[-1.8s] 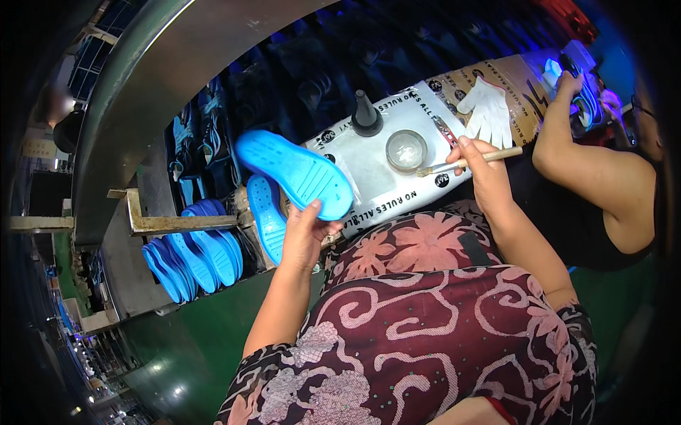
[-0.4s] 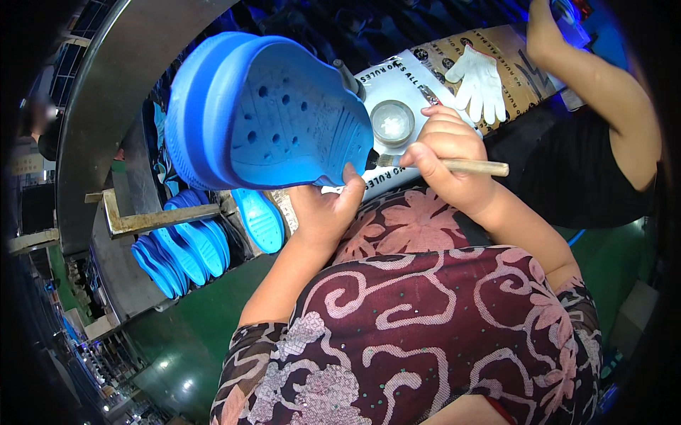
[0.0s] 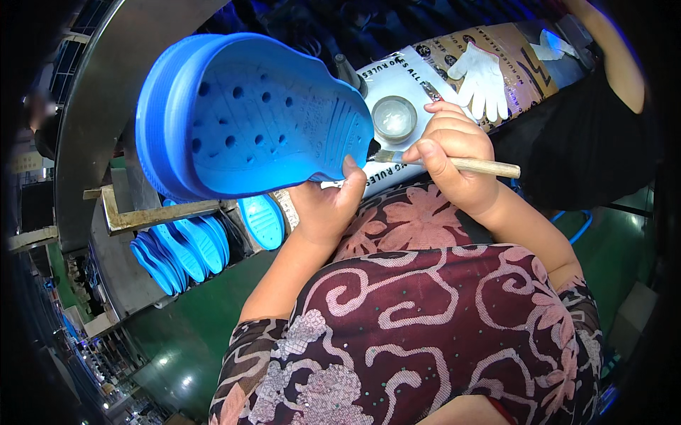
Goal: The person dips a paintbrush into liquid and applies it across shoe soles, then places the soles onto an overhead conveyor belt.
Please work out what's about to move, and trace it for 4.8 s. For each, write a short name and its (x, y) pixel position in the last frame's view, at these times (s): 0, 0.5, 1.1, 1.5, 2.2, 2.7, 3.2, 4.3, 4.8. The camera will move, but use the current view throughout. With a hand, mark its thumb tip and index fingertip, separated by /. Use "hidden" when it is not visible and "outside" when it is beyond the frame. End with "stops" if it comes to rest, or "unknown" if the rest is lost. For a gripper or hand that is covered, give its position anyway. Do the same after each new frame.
wooden-handled paintbrush: (447, 164) (437, 163) (499, 154) (517, 146) (480, 114) (411, 115) (451, 105) (424, 160) (429, 166)
blue shoe sole: (257, 121) (262, 152) (432, 55) hidden hidden hidden hidden hidden hidden
blue shoe sole: (260, 217) hidden hidden hidden (255, 199) (268, 190) (247, 144) (256, 111) (262, 119)
left hand: (352, 162)/(336, 140) (351, 164)/(347, 145) (423, 169)/(411, 92) unknown
right hand: (411, 155)/(417, 161) (409, 147)/(411, 159) (477, 131)/(473, 146) (503, 124)/(494, 139) (463, 100)/(456, 113) (395, 112)/(404, 115) (442, 81)/(429, 104) (389, 156)/(402, 154) (390, 158)/(402, 161)

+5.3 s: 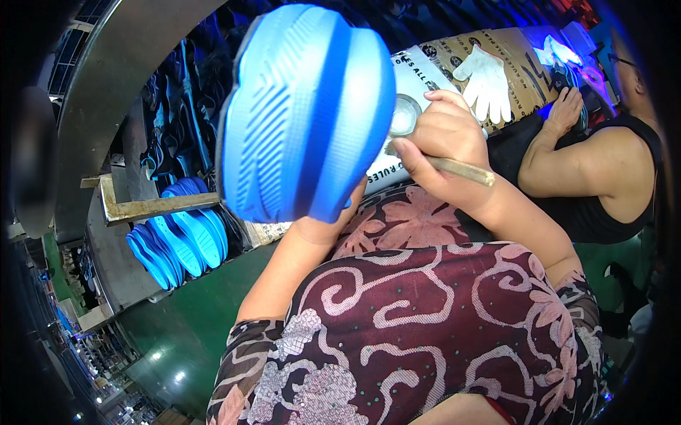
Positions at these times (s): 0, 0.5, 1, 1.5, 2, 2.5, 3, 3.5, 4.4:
wooden-handled paintbrush: (442, 164) (497, 149) (508, 143) (375, 105) (228, 203) (251, 201) (318, 159) (431, 123) (432, 107)
blue shoe sole: (305, 115) (553, 33) hidden hidden hidden hidden hidden hidden hidden
blue shoe sole: (202, 234) (202, 234) (202, 234) (202, 234) (202, 234) (239, 225) (292, 173) (299, 161) (297, 173)
blue shoe sole: (178, 243) (178, 243) (178, 243) (178, 243) (184, 239) (233, 264) (269, 212) (237, 191) (241, 215)
left hand: (348, 163)/(335, 130) (485, 165)/(461, 94) unknown
right hand: (398, 147)/(415, 155) (471, 131)/(478, 148) (493, 122)/(487, 137) (341, 94)/(324, 103) (228, 218)/(224, 207) (252, 225)/(247, 195) (321, 175)/(317, 152) (457, 91)/(431, 106) (411, 103)/(418, 110)

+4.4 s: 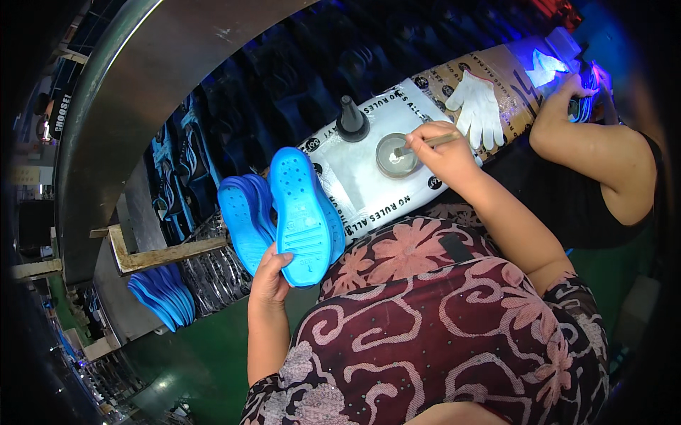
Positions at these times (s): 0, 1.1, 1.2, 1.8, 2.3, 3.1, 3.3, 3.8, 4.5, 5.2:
wooden-handled paintbrush: (428, 145) (414, 206) (421, 205) (408, 213) (424, 220) (433, 202) (462, 173) (501, 171) (468, 167) (460, 171)
blue shoe sole: (301, 216) (269, 167) (269, 170) (281, 183) (323, 219) (321, 204) (214, 178) hidden hidden hidden
left hand: (291, 247)/(296, 233) (336, 213)/(317, 195) (335, 213)/(316, 197) (336, 214)/(328, 195) (334, 217)/(322, 194) (325, 213)/(317, 189) (303, 197)/(289, 165) unknown
right hand: (407, 142)/(414, 148) (391, 203)/(396, 202) (394, 202)/(398, 201) (381, 215)/(390, 211) (386, 217)/(396, 215) (393, 196)/(404, 199) (426, 167)/(427, 180) (491, 154)/(481, 169) (456, 153)/(446, 168) (455, 148)/(442, 169)

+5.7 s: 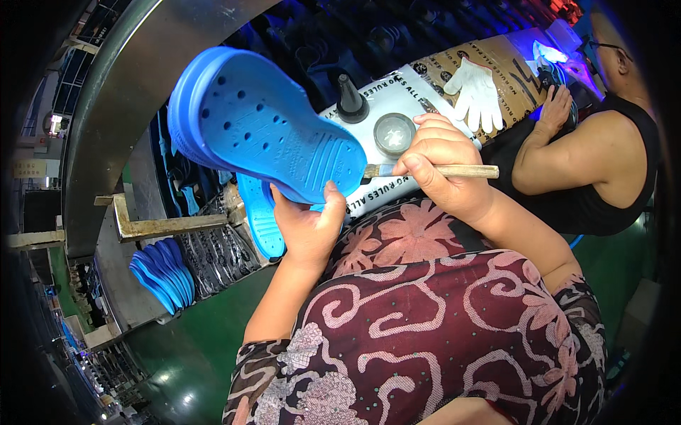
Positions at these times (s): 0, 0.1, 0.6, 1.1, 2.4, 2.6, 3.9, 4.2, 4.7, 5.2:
wooden-handled paintbrush: (431, 170) (426, 174) (429, 175) (422, 178) (497, 153) (501, 154) (424, 128) (419, 126) (445, 122) (424, 170)
blue shoe sole: hidden hidden hidden hidden hidden hidden (288, 187) (294, 183) (262, 135) (259, 133)
left hand: (333, 187)/(294, 157) (336, 186)/(296, 153) (336, 186)/(312, 167) (340, 184)/(325, 159) unknown
right hand: (403, 163)/(408, 171) (398, 166)/(406, 172) (398, 174)/(411, 172) (393, 176)/(402, 176) (485, 134)/(480, 149) (489, 134)/(482, 149) (406, 123)/(410, 128) (405, 122)/(410, 128) (445, 93)/(427, 114) (392, 163)/(401, 164)

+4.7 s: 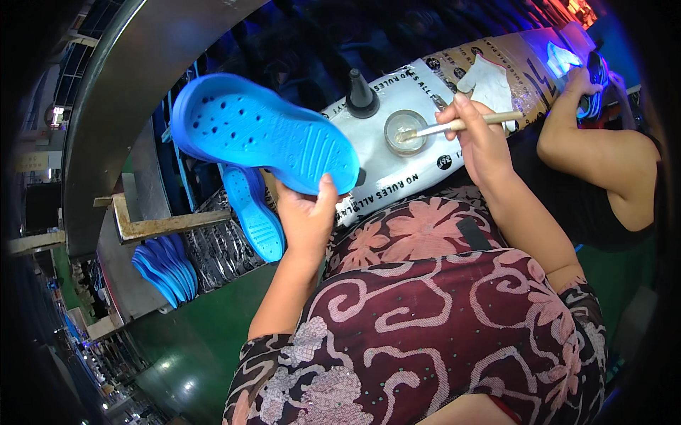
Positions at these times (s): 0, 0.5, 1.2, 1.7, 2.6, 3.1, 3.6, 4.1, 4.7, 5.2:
wooden-handled paintbrush: (460, 125) (438, 178) (431, 177) (439, 178) (504, 161) (510, 154) (459, 149) (460, 154) (453, 168) (440, 175)
blue shoe sole: (266, 134) (263, 136) (267, 150) (272, 170) (593, 35) hidden hidden hidden hidden hidden
blue shoe sole: (253, 212) (253, 212) (253, 212) (253, 212) (253, 212) (253, 212) (257, 209) (264, 195) (280, 113) (285, 119)
left hand: (324, 175)/(301, 159) (342, 180)/(314, 157) (348, 180)/(335, 160) (348, 178)/(341, 161) (522, 150)/(482, 64) outside (259, 240)/(251, 240) (261, 223)/(266, 218) (331, 180)/(302, 147) (338, 189)/(312, 161)
right hand: (461, 95)/(441, 116) (405, 171)/(414, 171) (399, 176)/(410, 173) (398, 177)/(412, 176) (476, 143)/(484, 156) (499, 135)/(495, 148) (441, 135)/(441, 150) (445, 138)/(441, 157) (424, 155)/(429, 170) (407, 166)/(419, 173)

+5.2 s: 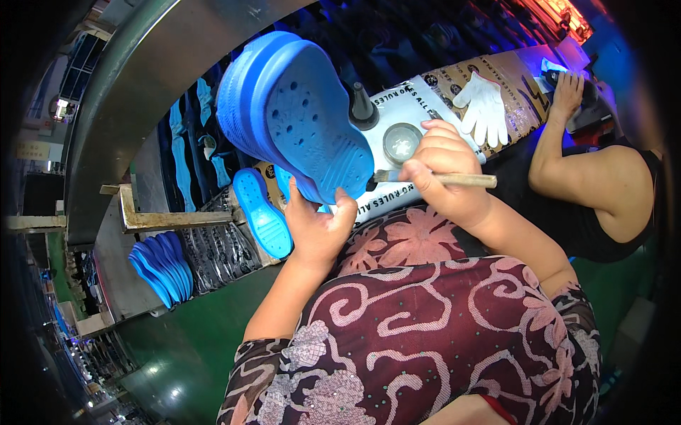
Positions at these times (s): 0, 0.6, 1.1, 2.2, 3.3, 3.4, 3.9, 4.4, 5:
wooden-handled paintbrush: (434, 178) (431, 184) (432, 183) (503, 171) (458, 166) (460, 170) (457, 160) (441, 180) (435, 192)
blue shoe sole: (296, 122) (289, 128) (310, 142) hidden hidden hidden hidden hidden hidden
blue shoe sole: hidden hidden hidden hidden (305, 197) (301, 192) (287, 148) (301, 136) (303, 153)
left hand: (340, 191)/(317, 163) (344, 192)/(323, 171) (350, 194)/(343, 171) unknown
right hand: (404, 169)/(415, 177) (404, 178)/(412, 179) (401, 175)/(412, 181) (488, 152)/(485, 167) (443, 149)/(438, 169) (446, 153)/(441, 174) (443, 131)/(432, 156) (411, 172)/(422, 181) (404, 191)/(412, 187)

